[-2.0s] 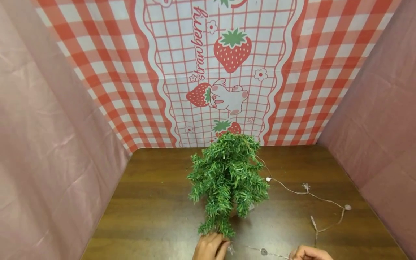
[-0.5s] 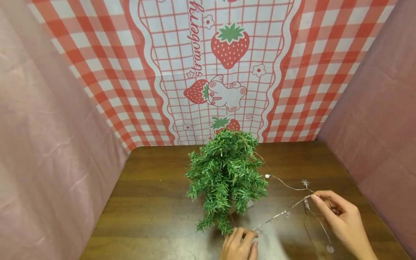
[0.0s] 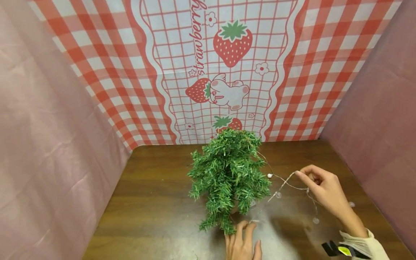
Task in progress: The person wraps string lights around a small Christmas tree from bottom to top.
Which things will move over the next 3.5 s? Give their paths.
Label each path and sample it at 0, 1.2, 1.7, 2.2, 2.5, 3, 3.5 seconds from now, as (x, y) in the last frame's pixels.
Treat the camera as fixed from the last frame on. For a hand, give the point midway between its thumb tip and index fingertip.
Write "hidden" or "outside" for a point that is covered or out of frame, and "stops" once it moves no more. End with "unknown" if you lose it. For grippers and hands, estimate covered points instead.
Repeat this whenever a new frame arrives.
string lights with snowflakes: (291, 184) (280, 176) (280, 176) (276, 174) stops
left hand: (261, 231) (256, 218) (253, 214) unknown
right hand: (300, 174) (287, 153) (290, 151) (282, 144) (278, 143) (270, 136) (261, 126)

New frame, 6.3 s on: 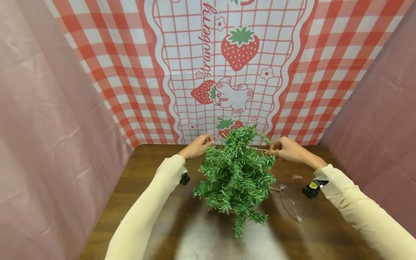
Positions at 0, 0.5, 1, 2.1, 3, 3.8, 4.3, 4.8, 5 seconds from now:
string lights with snowflakes: (282, 188) (284, 183) (282, 182) (281, 180) (281, 163) (274, 126) (233, 112) (227, 120) (224, 128)
small green Christmas tree: (236, 176) (238, 176) (237, 174) (236, 168) (233, 165) (227, 165) stops
left hand: (219, 143) (228, 136) unknown
right hand: (271, 154) (277, 141) (273, 149) (272, 136) (277, 127) (276, 98) (271, 82) (264, 93) (261, 104)

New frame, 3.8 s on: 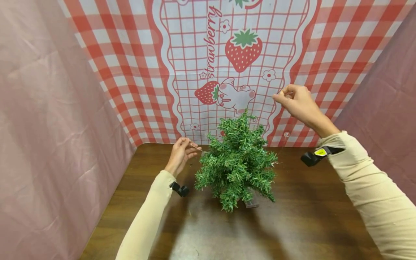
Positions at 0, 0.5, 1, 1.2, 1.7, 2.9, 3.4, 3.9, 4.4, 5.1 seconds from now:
string lights with snowflakes: (276, 126) (237, 112) (231, 119) (228, 127) (225, 153) (247, 207) (248, 198) (245, 219) (261, 196) (277, 177)
left hand: (194, 140) (191, 136) (187, 139) (185, 142) (178, 149) (190, 185) (186, 186) (189, 199) (195, 196) (204, 193)
right hand: (279, 98) (274, 82) (268, 93) (265, 103) (267, 146) (297, 211) (308, 203) (312, 225) (309, 186) (321, 165)

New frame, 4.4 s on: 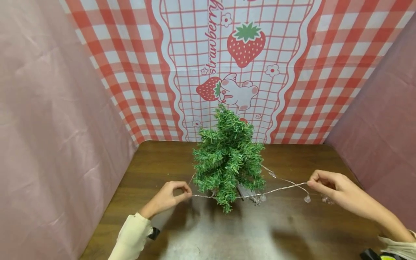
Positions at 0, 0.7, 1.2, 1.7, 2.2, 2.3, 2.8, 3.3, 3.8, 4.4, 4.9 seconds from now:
string lights with snowflakes: (263, 195) (280, 176) (286, 173) (286, 169) (282, 170) (281, 171) (283, 165) (281, 160) (278, 155) (269, 130) (244, 125)
small green Christmas tree: (229, 158) (229, 158) (229, 158) (229, 158) (229, 158) (229, 158) (229, 158) (229, 158) (239, 163) (247, 172) (247, 172)
left hand: (196, 194) (205, 191) (211, 204) (227, 213) (230, 220) (229, 219) (206, 186) (204, 147) (218, 151) (225, 134) unknown
right hand: (313, 186) (326, 163) (331, 157) (329, 147) (314, 144) (312, 144) (315, 137) (310, 132) (296, 121) (272, 126) (252, 126)

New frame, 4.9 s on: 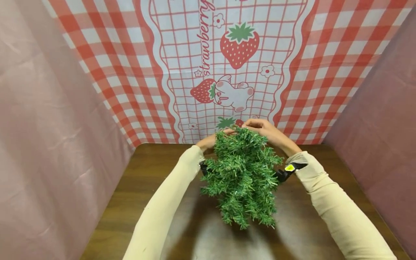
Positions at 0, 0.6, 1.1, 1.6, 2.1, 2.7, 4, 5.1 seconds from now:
string lights with snowflakes: (239, 128) (238, 128) (218, 129) (220, 129) (271, 138) (274, 144) (282, 153) (202, 156)
right hand: (247, 128) (252, 128) (263, 136) (268, 135) (281, 143) (288, 144) (298, 160) (282, 157)

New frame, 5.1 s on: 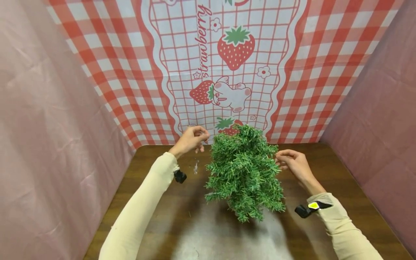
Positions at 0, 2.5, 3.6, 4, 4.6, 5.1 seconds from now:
string lights with snowflakes: (202, 155) (187, 163) (170, 167) (162, 175) (160, 188) (174, 184)
left hand: (213, 134) (170, 148) (154, 157) (139, 149) (137, 147) (139, 155)
right hand: (280, 155) (271, 146) (189, 194) (210, 200) (220, 229) (258, 225)

